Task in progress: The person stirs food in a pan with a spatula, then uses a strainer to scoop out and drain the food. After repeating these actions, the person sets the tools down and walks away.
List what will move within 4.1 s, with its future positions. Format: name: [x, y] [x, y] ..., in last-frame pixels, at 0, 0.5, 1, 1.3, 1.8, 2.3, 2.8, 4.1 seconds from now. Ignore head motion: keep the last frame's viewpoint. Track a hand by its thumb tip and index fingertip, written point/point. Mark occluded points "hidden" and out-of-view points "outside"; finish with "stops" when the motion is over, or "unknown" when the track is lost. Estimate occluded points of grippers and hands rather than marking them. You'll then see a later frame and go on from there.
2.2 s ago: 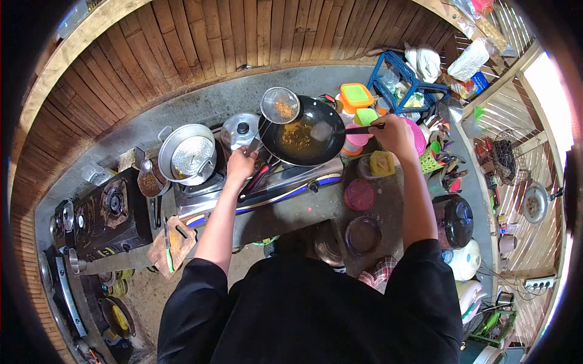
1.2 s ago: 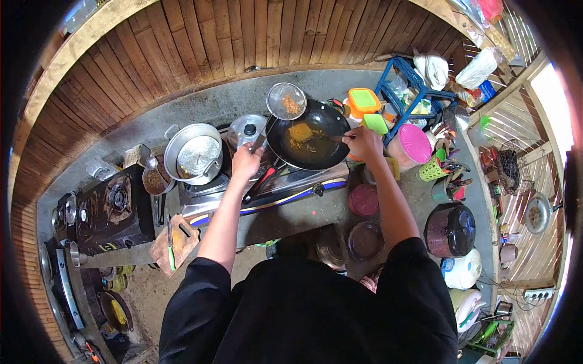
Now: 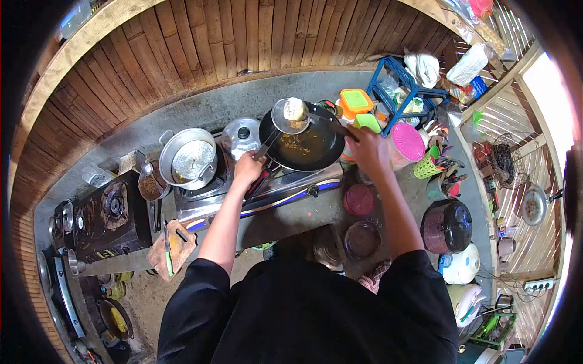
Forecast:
metal mesh strainer: [287, 120] [282, 117] [281, 116] [277, 117] [281, 115] [276, 112] [277, 110] [285, 118]
metal spatula with dark handle: [322, 119] [318, 109] [329, 113] [345, 131] [341, 134] [331, 144] [313, 142] [327, 117]
left hand: [264, 157]/[256, 154] [259, 155]/[253, 152] [258, 156]/[249, 151] [254, 156]/[246, 153] [258, 155]/[250, 152] [251, 155]/[246, 152] [254, 153]/[249, 150] [261, 156]/[253, 152]
right hand: [349, 140]/[353, 130] [352, 145]/[345, 130] [356, 141]/[355, 127] [374, 134]/[375, 128] [357, 120]/[359, 119] [354, 133]/[355, 131] [335, 144]/[337, 141] [353, 135]/[356, 126]

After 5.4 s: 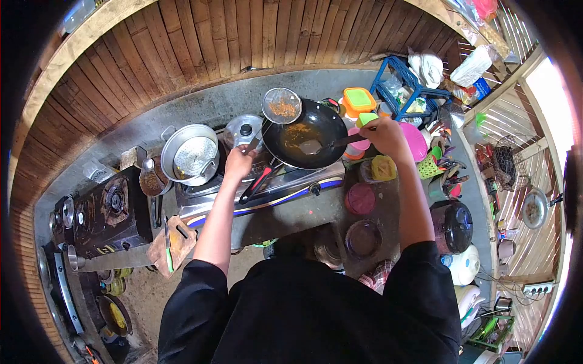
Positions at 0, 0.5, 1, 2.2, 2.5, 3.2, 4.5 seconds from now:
metal mesh strainer: [279, 109] [279, 106] [278, 108] [282, 115] [278, 109] [278, 109] [290, 118]
metal spatula with dark handle: [335, 143] [310, 144] [315, 136] [333, 115] [339, 147] [325, 137] [330, 119]
right hand: [363, 130]/[366, 128] [326, 140]/[333, 139] [326, 139]/[331, 142] [349, 134]/[354, 125] [363, 135]/[366, 136] [342, 133]/[347, 135] [344, 133]/[348, 127]

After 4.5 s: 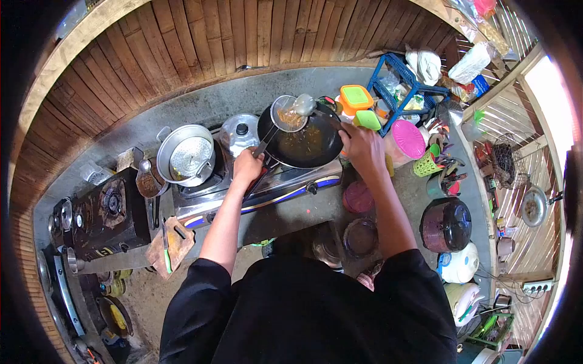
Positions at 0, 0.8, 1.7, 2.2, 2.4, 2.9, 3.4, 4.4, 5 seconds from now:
metal mesh strainer: [285, 117] hidden [269, 110] [279, 114] [281, 113] [274, 108] [274, 107] [281, 113] [274, 106]
metal spatula with dark handle: [326, 117] [334, 146] [319, 133] [325, 114] [326, 114] [331, 147] [317, 137] [321, 118] [330, 147]
right hand: [340, 132]/[344, 126] [354, 132]/[361, 133] [339, 138]/[342, 138] [344, 124]/[347, 121] [344, 123]/[348, 119] [350, 137]/[356, 137] [334, 136]/[338, 137] [337, 125]/[341, 120] [349, 137]/[354, 138]

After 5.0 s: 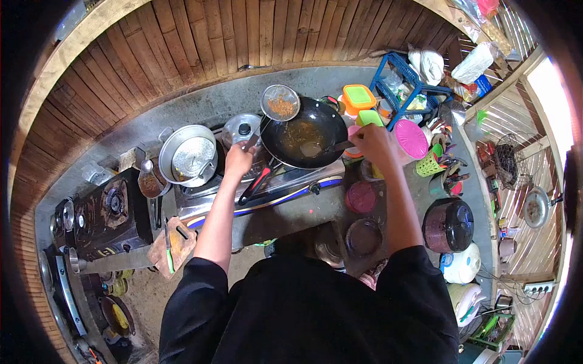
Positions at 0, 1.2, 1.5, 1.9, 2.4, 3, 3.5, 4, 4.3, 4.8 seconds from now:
metal spatula with dark handle: [333, 147] [322, 136] [329, 127] [330, 114] [337, 149] [319, 141] [320, 136] [332, 120] [325, 116] [325, 151]
right hand: [352, 138]/[357, 139] [338, 146]/[343, 144] [347, 137]/[351, 136] [348, 129]/[352, 125] [361, 140]/[365, 142] [334, 142]/[338, 143] [334, 145]/[337, 143] [349, 129]/[353, 128] [344, 132]/[347, 126] [346, 143]/[350, 143]

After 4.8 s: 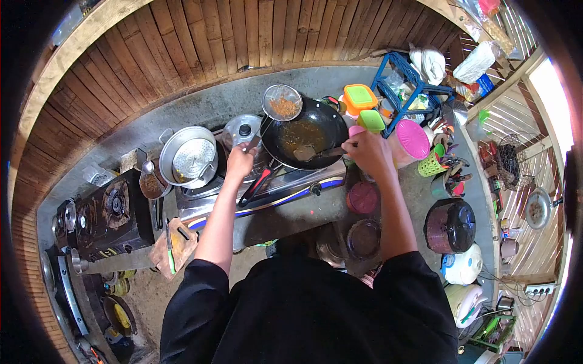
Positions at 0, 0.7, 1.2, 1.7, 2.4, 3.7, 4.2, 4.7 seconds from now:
metal mesh strainer: [279, 106] [276, 107] [276, 109] [286, 112] [285, 109] [293, 114] [292, 113] [288, 114]
metal spatula with dark handle: [325, 153] [311, 141] [330, 137] [338, 124] [327, 140] [329, 112] [333, 120] [328, 124]
left hand: [255, 148]/[248, 144] [254, 149]/[248, 146] [257, 148]/[248, 144] [262, 151]/[254, 146] [260, 149]/[253, 145] [265, 153]/[261, 151] stops
right hand: [346, 145]/[350, 145] [327, 151]/[331, 148] [350, 147]/[354, 144] [353, 134]/[357, 129] [344, 139]/[348, 141] [354, 148]/[353, 132] [358, 162]/[355, 145] [358, 168]/[354, 150]

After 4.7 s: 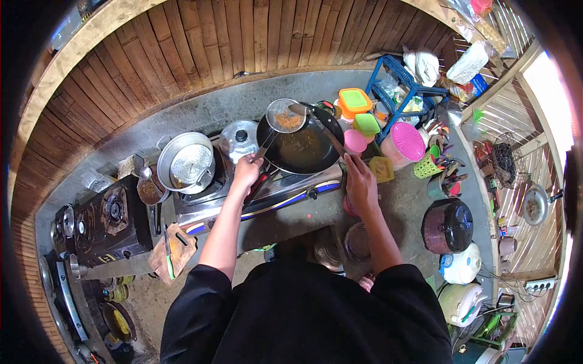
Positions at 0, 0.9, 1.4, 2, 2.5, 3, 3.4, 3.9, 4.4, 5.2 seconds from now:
metal mesh strainer: [283, 119] [283, 115] [285, 115] [287, 114] [291, 114] [282, 108] [290, 122] [293, 102] [290, 94] [293, 119]
metal spatula with dark handle: [322, 128] [317, 136] [319, 132] [322, 130] [326, 125] [336, 121] [328, 126] [335, 122] [350, 125] [335, 162]
right hand: [353, 171]/[349, 154] [351, 172]/[344, 156] [350, 162]/[344, 148] [355, 163]/[349, 146] [355, 162]/[346, 142] [364, 163]/[363, 143] [350, 173]/[353, 157] [353, 173]/[359, 157] [357, 179]/[365, 167] [346, 198]/[352, 184]

